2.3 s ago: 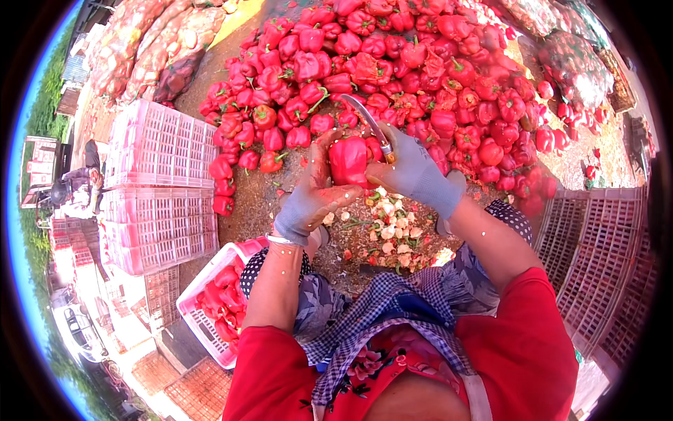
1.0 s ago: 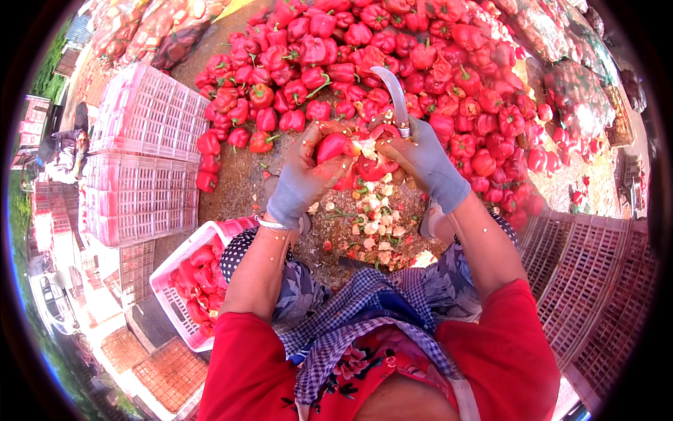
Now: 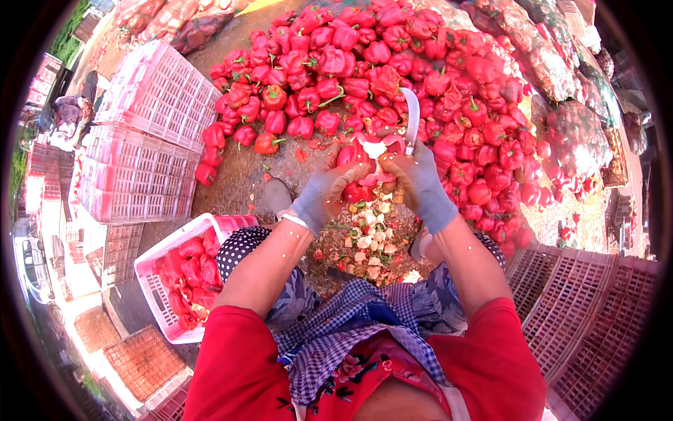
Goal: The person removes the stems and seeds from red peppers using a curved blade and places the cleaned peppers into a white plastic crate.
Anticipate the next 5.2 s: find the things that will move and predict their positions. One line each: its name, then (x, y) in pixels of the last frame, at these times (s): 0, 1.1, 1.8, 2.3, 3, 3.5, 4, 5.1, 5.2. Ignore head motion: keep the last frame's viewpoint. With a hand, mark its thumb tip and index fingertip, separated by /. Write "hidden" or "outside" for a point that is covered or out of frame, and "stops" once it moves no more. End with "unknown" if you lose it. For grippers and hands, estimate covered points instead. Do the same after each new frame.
curved knife: (413, 124) (415, 111) (392, 116) (263, 38) (359, 149) (402, 143) (404, 140) (380, 141) (386, 137)
red bell pepper: (368, 163) (365, 168) (362, 157) (307, 150) (356, 175) (370, 191) (369, 190) (362, 188) (363, 188)
left hand: (361, 165)/(349, 142) (352, 170)/(342, 152) (353, 158)/(328, 134) (274, 134)/(285, 116) (370, 172)/(353, 140) (367, 188)/(364, 158) (364, 177)/(359, 154) (356, 176)/(359, 160) (357, 177)/(359, 162)
right hand: (383, 155)/(388, 137) (400, 133)/(416, 131) (377, 140)/(383, 137) (243, 106)/(248, 94) (365, 179)/(366, 145) (384, 188)/(388, 173) (386, 183)/(385, 167) (370, 171)/(379, 155) (371, 169)/(378, 156)

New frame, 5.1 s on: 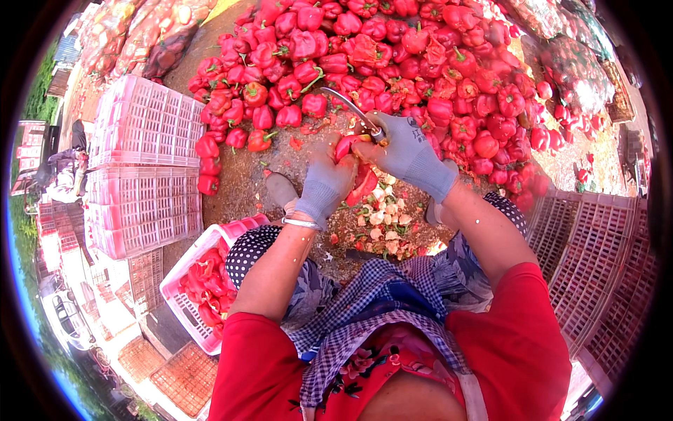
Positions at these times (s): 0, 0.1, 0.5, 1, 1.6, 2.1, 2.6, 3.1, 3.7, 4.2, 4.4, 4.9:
curved knife: (361, 115) (366, 109) (386, 102) (389, 87) (415, 71) (422, 93) (438, 107) (405, 117) (358, 135) (357, 130) (357, 132) (356, 143)
red bell pepper: (355, 166) (356, 166) (347, 164) (364, 133) hidden hidden hidden hidden hidden hidden hidden hidden
red bell pepper: (289, 116) (289, 116) (289, 116) (289, 116) (289, 116) (289, 116) (293, 115) (300, 120) (323, 137) (331, 135) (326, 131) (311, 123)
left hand: (347, 155)/(348, 138) (350, 156)/(349, 139) (343, 146)/(342, 137) (359, 137)/(350, 120) (186, 303)/(175, 304) (268, 141)/(257, 133) (302, 121)/(282, 114) (306, 127)/(291, 116) (323, 153)/(310, 121) (326, 143)/(321, 118) (326, 141)/(315, 117) (318, 132)/(291, 105)
right hand: (356, 148)/(364, 129) (357, 147)/(362, 130) (386, 129)/(390, 111) (373, 124)/(378, 121) (391, 109)/(393, 103) (399, 123)/(402, 120) (412, 142)/(411, 132) (388, 144)/(388, 138) (358, 167)/(361, 157) (361, 157)/(366, 153) (364, 161)/(368, 155) (361, 166)/(367, 157)

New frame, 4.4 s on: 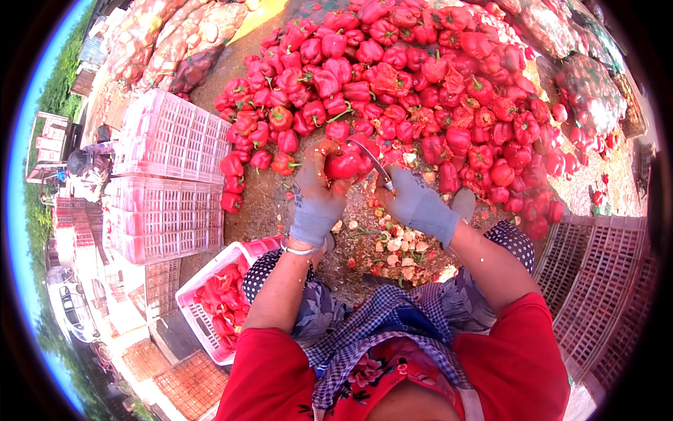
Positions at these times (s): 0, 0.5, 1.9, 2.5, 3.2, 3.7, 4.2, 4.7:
curved knife: (376, 163) (375, 174) (411, 126) (461, 98) (382, 114) (381, 123) (388, 139) (418, 101)
red bell pepper: (347, 163) (333, 155) (356, 169) (327, 167) (344, 133) (332, 156) (319, 157) (341, 150)
left hand: (347, 172)/(337, 150) (339, 163)/(314, 137) (351, 160)/(333, 141) (325, 149)/(318, 137) (359, 148)/(336, 125) (337, 143)/(315, 126) (317, 143)/(300, 130) (325, 127)/(315, 111)
right hand: (382, 192)/(386, 185) (379, 197)/(385, 187) (372, 175)/(383, 152) (432, 105)/(428, 99) (375, 147)/(379, 149) (352, 158)/(359, 155) (374, 171)/(387, 152) (396, 135)/(401, 135)

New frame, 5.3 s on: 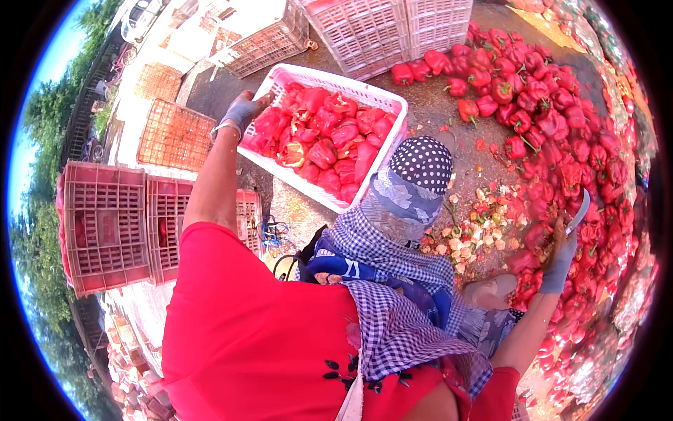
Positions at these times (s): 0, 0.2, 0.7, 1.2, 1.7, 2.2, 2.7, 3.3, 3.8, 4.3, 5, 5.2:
curved knife: (579, 215) (578, 216) (579, 235) (571, 240) (568, 233) (580, 207) (572, 207) (552, 199) (542, 200) (573, 207) (573, 221) (568, 213)
orange-red pepper with green stem: (468, 111) (468, 111) (468, 111) (457, 116) (460, 120) (558, 188) (564, 183) (566, 176) (565, 166) (557, 194) (546, 220) (544, 214)
left hand: (268, 98)/(250, 96) (300, 78)/(294, 75) (455, 109)/(461, 102) (449, 119)/(460, 108) (465, 127)/(460, 114) (560, 166)/(562, 175) (560, 204)/(569, 161) (560, 203)/(572, 162) (565, 171)/(562, 141) (553, 202)/(558, 173) (550, 219)/(553, 205) (548, 213)/(551, 193)
right hand: (563, 219)/(563, 213) (562, 214)/(565, 211) (558, 232)/(560, 234) (550, 238)/(552, 240) (546, 230)/(548, 229) (564, 204)/(569, 198) (553, 214)/(564, 207) (546, 216)/(556, 210) (537, 225)/(552, 215) (560, 216)/(577, 201) (552, 235)/(555, 216) (551, 226)/(556, 213)

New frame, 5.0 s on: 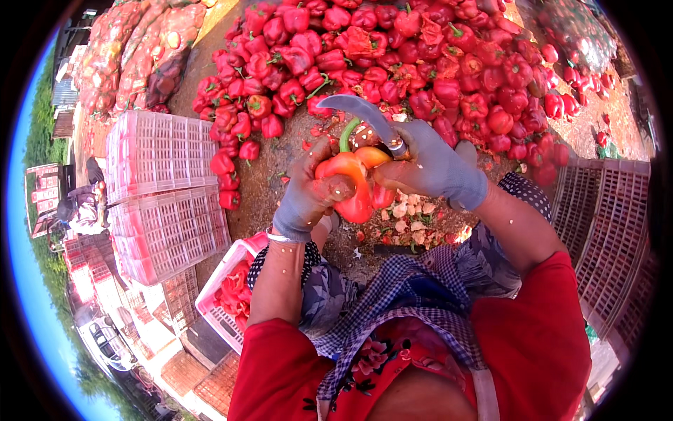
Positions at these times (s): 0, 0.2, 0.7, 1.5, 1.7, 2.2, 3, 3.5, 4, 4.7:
curved knife: (376, 119) (369, 117) (375, 113) (387, 86) (381, 84) (377, 93) (375, 83) (416, 50) (295, 26) (129, 118)
orange-red pepper with green stem: (355, 183) (357, 166) (358, 165) (354, 159) (352, 156) (353, 155) (321, 140) (290, 126) (254, 130) (236, 163)
left hand: (351, 185)/(350, 147) (355, 162)/(341, 134) (365, 160)/(350, 139) (347, 151)/(339, 134) (340, 145)/(335, 131) (351, 150)/(336, 133) (290, 120)/(283, 114) (277, 110)/(277, 114) (249, 123)/(251, 123) (197, 164)/(219, 142)
right hand: (380, 175)/(362, 151) (375, 161)/(365, 137) (374, 162)/(364, 137) (374, 140)/(363, 125) (371, 139)/(361, 122) (367, 138)/(366, 132) (346, 125)/(343, 118) (391, 56)/(371, 62) (259, 53)/(265, 56) (160, 164)/(162, 137)

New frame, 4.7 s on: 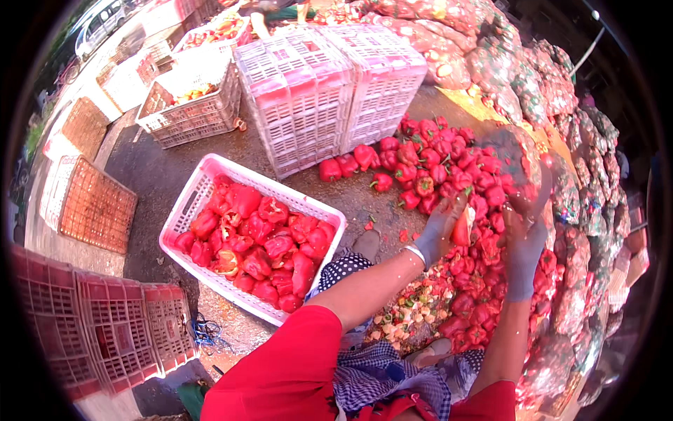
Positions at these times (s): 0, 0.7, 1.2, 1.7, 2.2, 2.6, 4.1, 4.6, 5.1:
curved knife: (543, 195) (489, 285) (502, 298) (485, 293) (486, 294) (496, 286) (512, 291) (508, 284) (514, 301)
orange-red pepper with green stem: (461, 225) (473, 295) (476, 310) (469, 309) (466, 308) (467, 302) hidden hidden hidden
left hand: (460, 194)/(465, 203) (484, 299)/(483, 284) (487, 310)/(485, 304) (478, 318)/(484, 303) (472, 314)/(477, 300) (476, 306)/(478, 293) (292, 233)/(281, 217) (286, 252)/(282, 233) (313, 212)/(307, 204)
right hand: (511, 207)/(514, 198) (476, 305)/(491, 283) (484, 314)/(487, 301) (472, 312)/(476, 303) (473, 309)/(480, 297) (477, 300)/(480, 293) (492, 292)/(490, 294) (486, 287)/(485, 288) (494, 301)/(493, 301)

